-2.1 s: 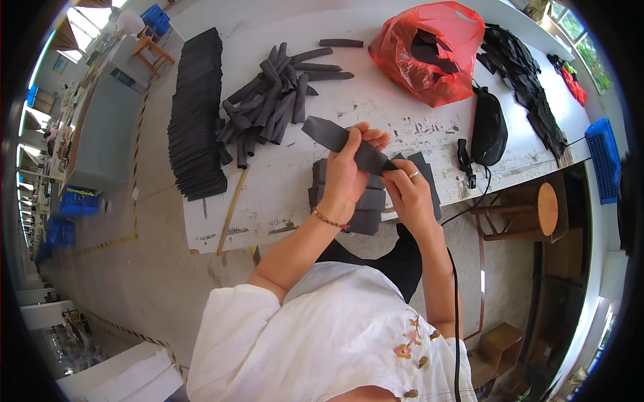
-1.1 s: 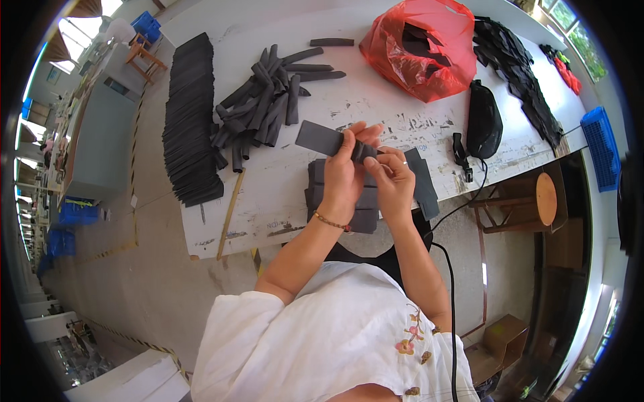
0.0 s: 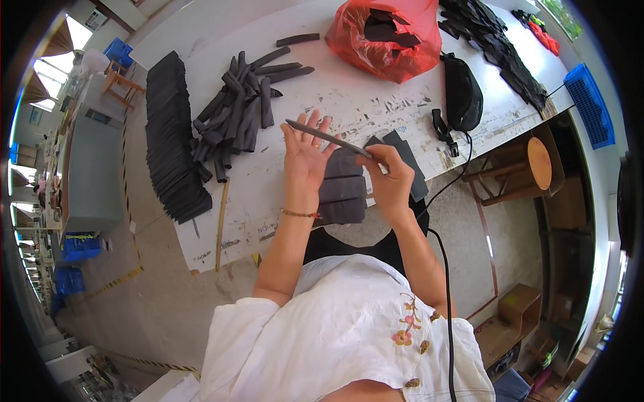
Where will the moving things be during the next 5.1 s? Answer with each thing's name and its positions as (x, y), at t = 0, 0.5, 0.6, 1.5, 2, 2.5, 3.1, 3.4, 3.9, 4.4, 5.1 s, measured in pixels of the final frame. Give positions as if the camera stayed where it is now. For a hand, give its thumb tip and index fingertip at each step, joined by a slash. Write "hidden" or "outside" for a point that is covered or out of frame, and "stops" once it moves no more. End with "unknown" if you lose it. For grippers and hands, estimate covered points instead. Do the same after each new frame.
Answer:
dark gray fabric sleeve: (328, 139) (321, 143) (322, 145) (316, 154) (321, 167) (335, 167) stops
dark gray fabric sleeve: (291, 73) (291, 73) (291, 73) (291, 73) (291, 73) (294, 76) (294, 90) (303, 116) (320, 122) (317, 130) (319, 132)
flat dark insert strip: hidden hidden hidden hidden hidden (399, 156) (399, 149) (384, 138) (353, 152) (358, 146) (358, 147)
left hand: (285, 126)/(315, 117) (298, 139)/(302, 139) (301, 139)/(305, 139) (285, 140)/(292, 143) (293, 153)/(287, 155) (283, 77)/(282, 74) (293, 90)/(295, 92) (302, 113)/(307, 114) (322, 120)/(326, 120) (328, 130)/(330, 125) (332, 135)/(329, 126)
right hand: (363, 161)/(366, 150) (370, 150)/(366, 142) (364, 151)/(360, 149) (357, 148)/(358, 149) (362, 158)/(368, 150) (388, 179)/(394, 167) (394, 169)/(393, 164) (384, 154)/(391, 142) (360, 164)/(362, 149) (366, 156)/(366, 142) (370, 158)/(365, 142)

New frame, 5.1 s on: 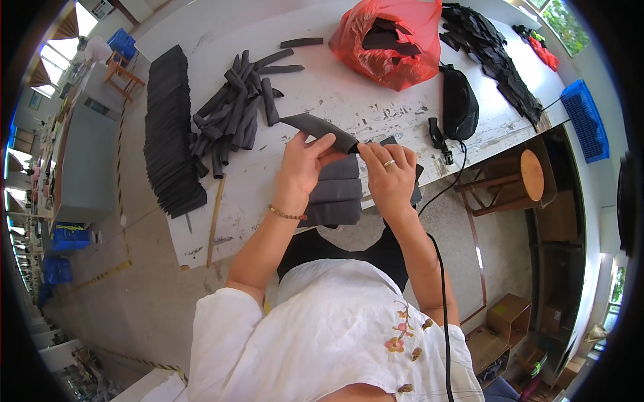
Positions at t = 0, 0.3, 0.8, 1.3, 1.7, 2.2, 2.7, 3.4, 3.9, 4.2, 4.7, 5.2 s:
dark gray fabric sleeve: (320, 132) (301, 135) (309, 142) (315, 142) (313, 145) (309, 143) (309, 143) (313, 143) (328, 147) (331, 144) (333, 164) (348, 186)
flat dark insert strip: (357, 149) (344, 163) hidden hidden hidden hidden hidden hidden hidden hidden hidden hidden
left hand: (331, 136)/(329, 127) (332, 133)/(335, 124) (333, 136)/(347, 132) (316, 124)/(329, 117) (324, 131)/(338, 125) (317, 130)/(333, 123) (320, 131)/(334, 124) (311, 129)/(328, 120) (310, 140)/(318, 143) (310, 140)/(315, 141) (319, 148)/(320, 156) (330, 157)/(335, 157)
right hand: (368, 160)/(364, 144) (346, 173)/(352, 149) (352, 182)/(358, 166) (357, 174)/(362, 168) (355, 169)/(358, 165) (352, 171)/(355, 165) (351, 169)/(354, 165) (348, 149)/(346, 154) (361, 167)/(363, 156) (371, 152)/(366, 148) (361, 154)/(365, 145) (360, 155)/(353, 154)

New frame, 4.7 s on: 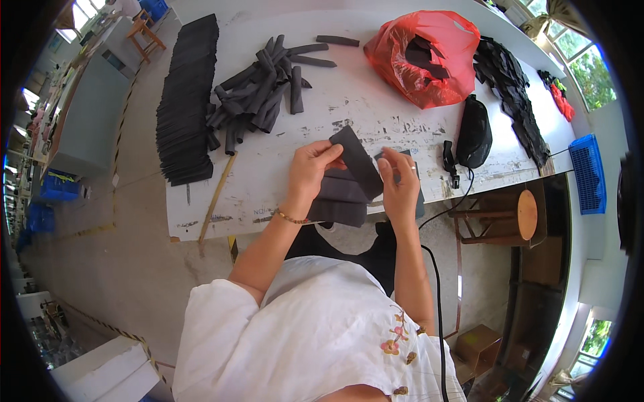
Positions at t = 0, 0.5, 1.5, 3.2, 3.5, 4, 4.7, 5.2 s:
dark gray fabric sleeve: (356, 163) (367, 187) (368, 172) (360, 187) (357, 187) (340, 172) (349, 154) (354, 165)
left hand: (342, 145)/(341, 154) (351, 156)/(355, 157) (357, 162)/(361, 168) (362, 156)/(361, 161) (360, 158)/(360, 161) (321, 129)/(320, 134) (322, 130)/(318, 131) (302, 93)/(290, 92)
right hand: (381, 160)/(386, 152) (380, 160)/(373, 159) (386, 158)/(379, 159) (366, 175)/(364, 177) (363, 175)/(361, 177) (364, 183)/(362, 184) (377, 160)/(379, 152) (399, 181)/(406, 175)

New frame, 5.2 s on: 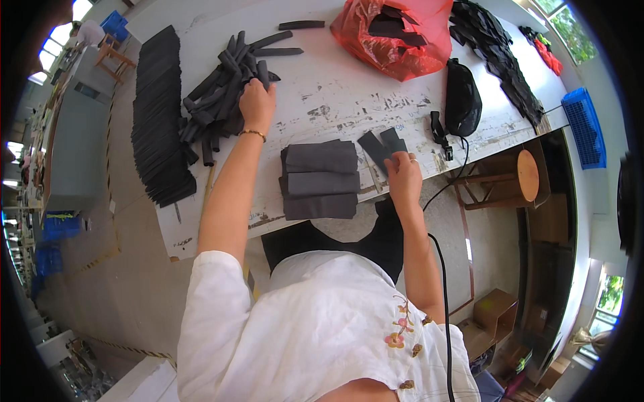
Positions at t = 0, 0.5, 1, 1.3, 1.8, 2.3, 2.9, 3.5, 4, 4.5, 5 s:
dark gray fabric sleeve: (264, 78) (272, 79) (285, 98) (293, 105) (302, 113) (303, 119) (309, 119) (292, 125) (295, 140) (307, 139) (307, 139)
flat dark insert strip: (377, 152) (373, 151) (371, 138) (359, 147) (345, 145) (348, 140) (352, 143) (340, 161) hidden hidden hidden
left hand: (273, 86)/(261, 88) (270, 88)/(268, 87) (281, 96)/(290, 99) (298, 103)/(300, 103) (306, 107)/(308, 110) (316, 118)/(315, 115) (317, 119)/(320, 115) (316, 119)/(328, 120) (314, 128)/(330, 132) (319, 122)/(335, 120) (314, 125)/(332, 122)
right hand: (389, 162)/(396, 155) (383, 167)/(384, 164) (366, 153)/(382, 150) (354, 161)/(366, 149) (351, 159)/(354, 143) (359, 150)/(356, 138) (368, 156)/(361, 140) (338, 169)/(344, 150) (345, 178)/(348, 166) (348, 175)/(354, 167) (348, 168)/(351, 165)

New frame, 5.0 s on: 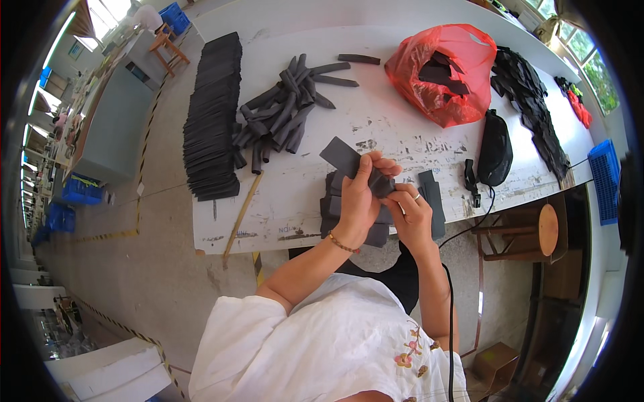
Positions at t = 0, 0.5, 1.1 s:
left hand: (364, 156)/(379, 156) (350, 145)/(370, 143) (347, 141)/(367, 139)
right hand: (387, 200)/(390, 197) (383, 189)/(386, 189) (393, 181)/(388, 185)

